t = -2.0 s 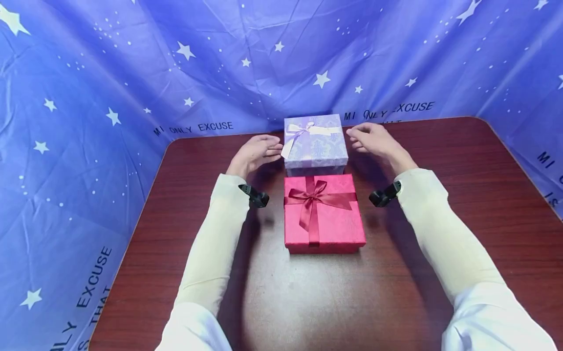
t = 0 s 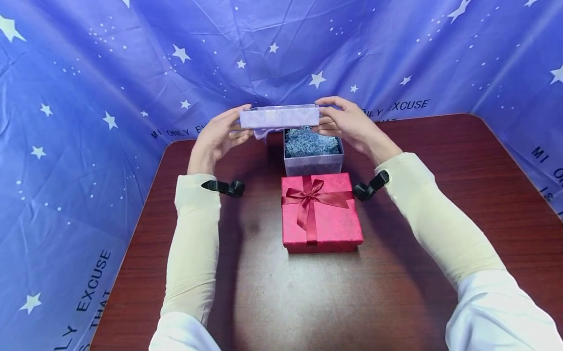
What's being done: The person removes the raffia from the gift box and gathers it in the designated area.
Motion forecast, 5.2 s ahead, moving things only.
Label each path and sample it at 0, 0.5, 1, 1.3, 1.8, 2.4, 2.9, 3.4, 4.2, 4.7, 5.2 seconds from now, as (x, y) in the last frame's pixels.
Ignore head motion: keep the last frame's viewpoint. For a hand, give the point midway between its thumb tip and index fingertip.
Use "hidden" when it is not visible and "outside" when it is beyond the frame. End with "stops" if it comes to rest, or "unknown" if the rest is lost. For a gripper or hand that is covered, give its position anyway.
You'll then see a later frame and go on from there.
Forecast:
lavender gift box lid with bow: (280, 117) (251, 126) (230, 141) (232, 153) (232, 162) stops
clump of light blue raffia: (311, 143) (311, 143) (311, 143) (311, 143) (311, 143) (311, 143) (311, 143) (311, 143) (299, 139) (298, 139) (301, 131)
left hand: (250, 107) (224, 126) (209, 147) (210, 158) (214, 168) (211, 167) (240, 134) (288, 144) stops
right hand: (322, 105) (286, 115) (262, 135) (258, 149) (256, 159) (248, 143) (279, 108) (305, 123) (303, 142) (308, 140) (313, 124)

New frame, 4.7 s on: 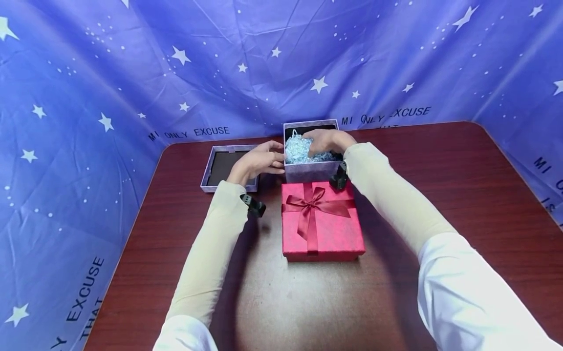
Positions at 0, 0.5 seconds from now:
right hand: (309, 145) (315, 129)

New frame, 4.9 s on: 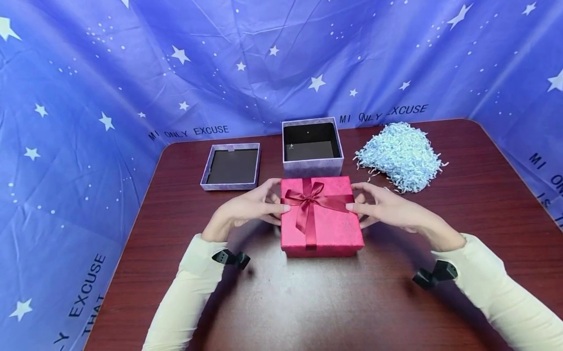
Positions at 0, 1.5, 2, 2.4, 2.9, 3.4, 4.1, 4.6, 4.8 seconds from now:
red gift box lid with bow: (320, 214) (298, 148) (268, 159) (243, 177) (219, 199) (211, 216) (215, 228) (208, 230) (208, 230)
left hand: (290, 196) (264, 155) (228, 151) (208, 181) (189, 200) (186, 214) (191, 221) (189, 217) (191, 199)
right hand: (351, 199) (344, 152) (312, 157) (283, 176) (253, 202) (241, 221) (245, 231) (240, 225) (237, 215)

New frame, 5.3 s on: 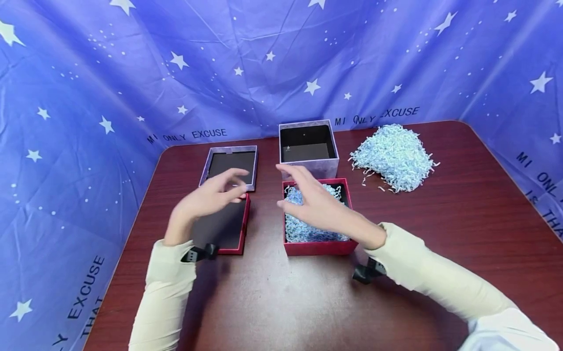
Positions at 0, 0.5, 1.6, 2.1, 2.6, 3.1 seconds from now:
clump of light blue raffia: (314, 217) (314, 217) (316, 212) (348, 183) (408, 185) (431, 221)
left hand: (251, 182) (290, 192) stops
right hand: (281, 184) (305, 200) (317, 195) (363, 155) (429, 160) (443, 196)

